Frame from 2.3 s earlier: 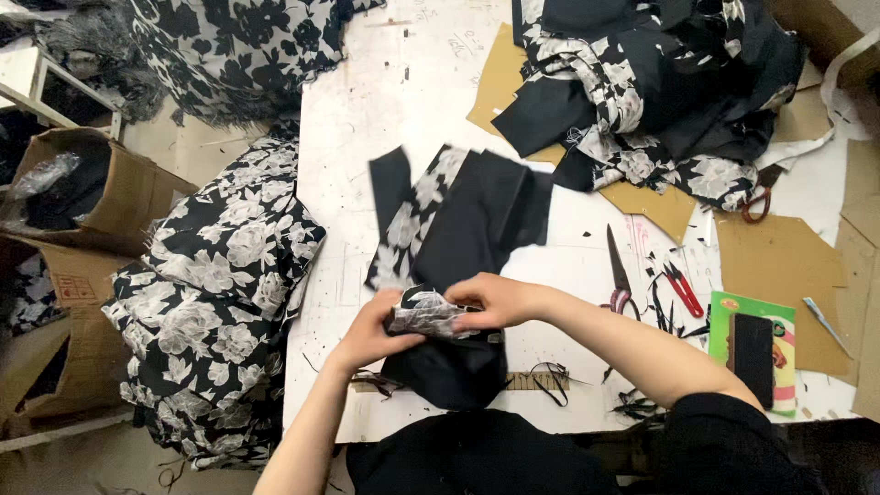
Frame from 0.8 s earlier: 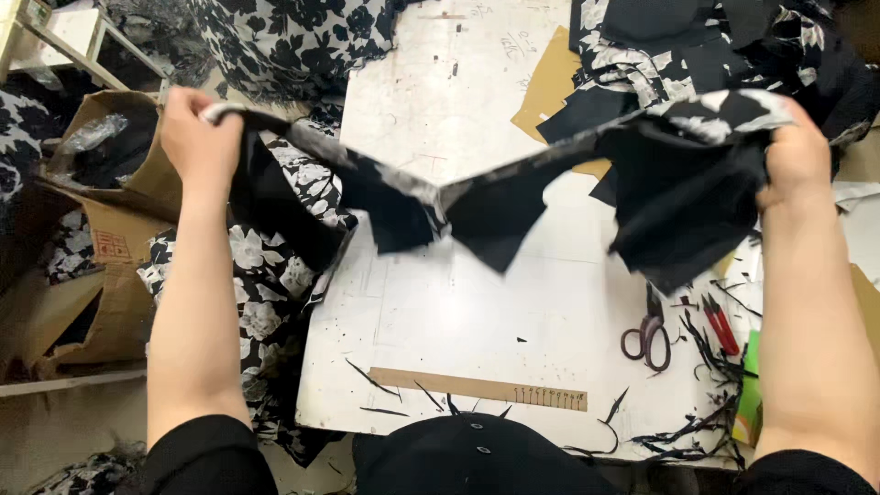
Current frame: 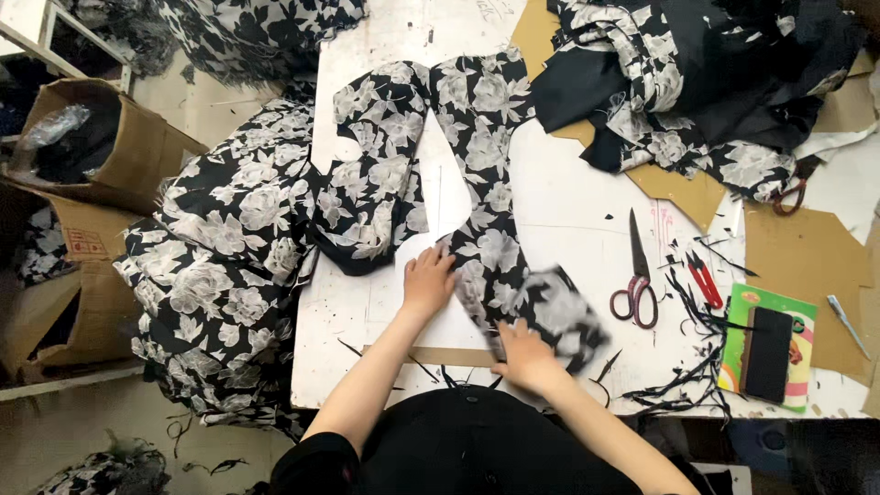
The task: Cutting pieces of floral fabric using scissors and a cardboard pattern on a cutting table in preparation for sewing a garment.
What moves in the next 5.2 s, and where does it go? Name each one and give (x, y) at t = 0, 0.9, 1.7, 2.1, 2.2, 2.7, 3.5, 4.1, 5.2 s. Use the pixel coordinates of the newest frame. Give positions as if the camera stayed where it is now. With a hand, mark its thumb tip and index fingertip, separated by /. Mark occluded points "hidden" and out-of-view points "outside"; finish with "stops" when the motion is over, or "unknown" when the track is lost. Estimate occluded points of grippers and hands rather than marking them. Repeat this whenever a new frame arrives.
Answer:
black floral fabric piece: (474, 165) (478, 195) stops
large purple-handled scissors: (638, 275) (638, 275) (638, 275) (639, 267) (639, 270) (635, 307) (569, 322) (625, 288) (622, 286)
left hand: (459, 277)/(456, 260) (441, 282)/(416, 256) (495, 296)/(487, 257) (541, 343)/(539, 319) (541, 352)/(542, 319) (538, 361)/(544, 321) (536, 357)/(546, 324) (482, 255)/(486, 228) (504, 288)/(506, 251)
right hand: (494, 366)/(505, 319) (551, 333)/(557, 325) (582, 328)/(588, 338) (620, 300)/(642, 292) (618, 303)/(644, 295) (637, 338)/(639, 338) (581, 361)/(587, 348) (588, 325)/(602, 311) (607, 316)/(621, 317)

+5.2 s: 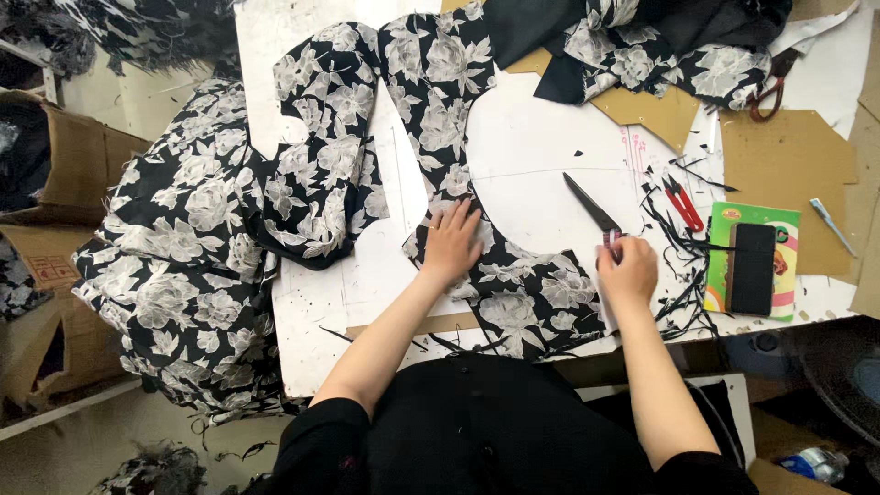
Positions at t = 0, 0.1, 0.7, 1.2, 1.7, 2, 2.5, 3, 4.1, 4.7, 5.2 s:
black floral fabric piece: (443, 158) (443, 157) (442, 152) (441, 155) (441, 154) (442, 154) (443, 155) (444, 154) (443, 148) (447, 222) (393, 259)
large purple-handled scissors: (602, 223) (604, 222) (542, 265) (504, 246) (496, 240) (491, 238) (482, 232) (481, 229) (471, 197) (591, 202) (643, 227)
left hand: (481, 245)/(478, 207) (488, 248)/(480, 208) (489, 243)/(461, 192) (486, 248)/(458, 194) (486, 248)/(456, 191) (485, 249)/(456, 192) (478, 249)/(456, 192) (472, 254)/(459, 192) (459, 246)/(456, 193) (403, 301)/(416, 297) (346, 212)/(333, 196)
right hand: (590, 256)/(604, 255) (604, 254)/(622, 248) (560, 295)/(570, 297) (507, 278)/(524, 283) (496, 264)/(513, 274) (482, 265)/(508, 280) (464, 244)/(488, 267) (468, 232)/(482, 257) (455, 186)/(457, 219) (566, 236)/(588, 233) (441, 299)/(435, 260)

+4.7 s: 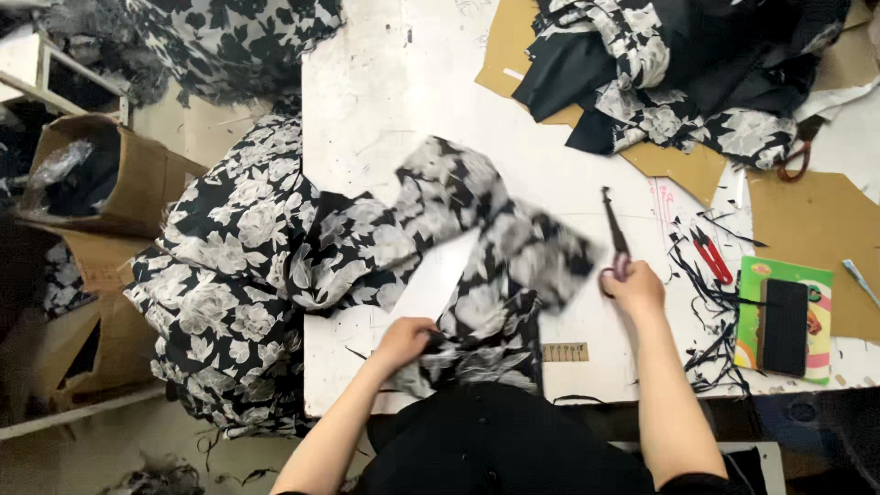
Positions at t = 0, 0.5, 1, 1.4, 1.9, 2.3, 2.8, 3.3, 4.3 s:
black floral fabric piece: (474, 254) (420, 287) (449, 256) (460, 267) (473, 305) (457, 356) (505, 282) (449, 208) (469, 244)
large purple-handled scissors: (616, 245) (668, 270) stops
left hand: (426, 327)/(439, 324) (383, 237)/(372, 221) (457, 308)/(442, 272) (451, 278)/(438, 257) (470, 314)/(463, 297) (469, 337)/(461, 327) (467, 257)/(460, 252) (432, 241)/(424, 231) (472, 295)/(464, 282)
right hand: (590, 277)/(612, 276) (464, 326)/(462, 288) (482, 307)/(479, 291) (474, 271)/(481, 228) (497, 305)/(486, 300) (506, 383)/(504, 376) (577, 259)/(563, 243) (470, 243)/(482, 221) (472, 274)/(483, 271)

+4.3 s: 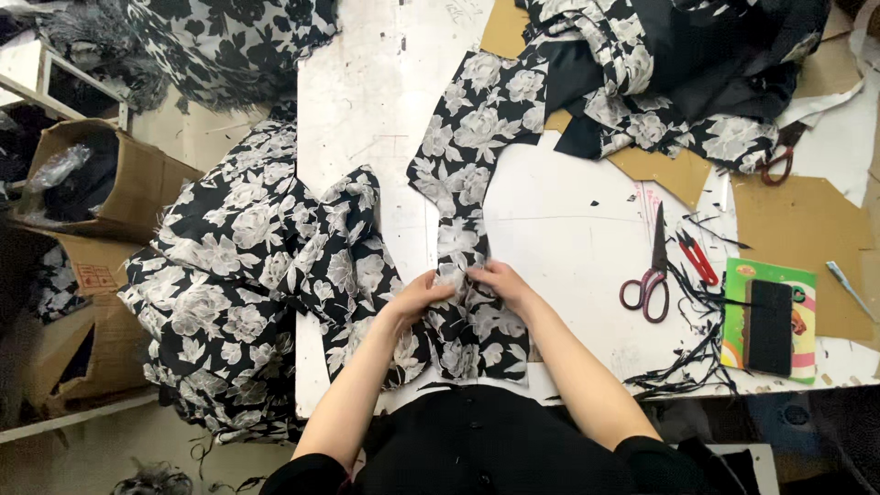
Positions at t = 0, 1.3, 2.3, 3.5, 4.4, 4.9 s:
black floral fabric piece: (461, 241) (466, 222) (463, 226) stops
large purple-handled scissors: (653, 269) (653, 269) (598, 316) (545, 310) (500, 276) (497, 275)
left hand: (463, 291)/(455, 279) (499, 301)/(487, 247) (512, 301)/(486, 241) (509, 300)/(484, 240) (484, 260)/(488, 255) (484, 260)/(487, 254)
right hand: (464, 271)/(475, 268) (539, 329)/(550, 322) (618, 343)/(623, 342) (529, 340)/(541, 355) (489, 297)/(499, 318) (484, 296)/(492, 321)

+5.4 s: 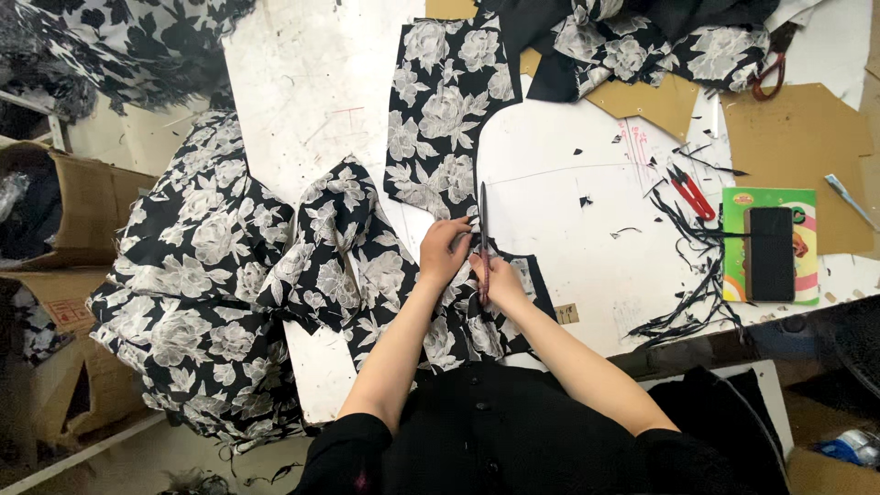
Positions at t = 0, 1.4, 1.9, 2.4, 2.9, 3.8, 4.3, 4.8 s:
black floral fabric piece: (437, 206) (448, 305) (436, 247) (445, 267) (379, 275) (212, 260) stops
large purple-handled scissors: (484, 243) (577, 256) stops
black floral fabric piece: hidden hidden hidden hidden hidden (583, 53) (596, 49) (521, 6)
left hand: (470, 234)/(470, 230) (297, 314)/(309, 283) (369, 315)/(394, 268) (372, 296)/(405, 266) (223, 285)/(255, 249) (421, 290)/(394, 264) (463, 277)/(436, 244) (462, 277)/(435, 242)
right hand: (467, 252)/(479, 282) (582, 206)/(555, 185) (605, 230)/(559, 214) (542, 274)/(517, 294) (404, 229)/(426, 272) (565, 241)/(563, 221) (590, 85)/(597, 81) (523, 46)/(538, 50)

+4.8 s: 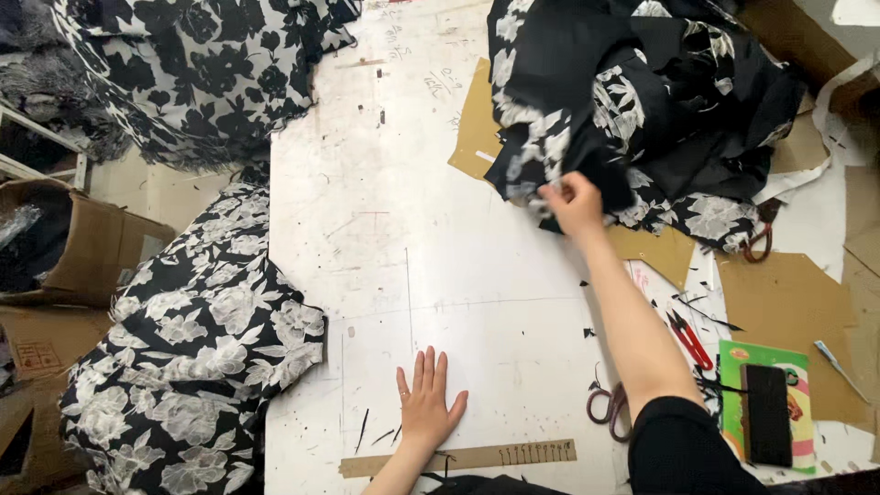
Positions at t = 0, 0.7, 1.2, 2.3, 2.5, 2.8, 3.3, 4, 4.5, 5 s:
black floral fabric piece: (550, 158) (435, 361) (424, 467) (407, 288) (427, 300) (433, 311) (435, 310) (431, 299) stops
left hand: (465, 391)/(443, 352) (418, 342)/(412, 334) (204, 423)/(203, 410) (289, 410)/(290, 400) (398, 400)/(397, 387) (439, 417)/(433, 372) (466, 431)/(460, 381) (474, 361)/(450, 324) (470, 357)/(450, 323) (455, 391)/(452, 325)
right hand: (548, 187)/(560, 192) (446, 383)/(421, 377) (606, 408)/(603, 394) (466, 436)/(445, 394) (486, 405)/(487, 367) (508, 461)/(523, 419) (553, 406)/(566, 392) (570, 385)/(576, 393) (571, 372)/(576, 376) (555, 391)/(561, 390)

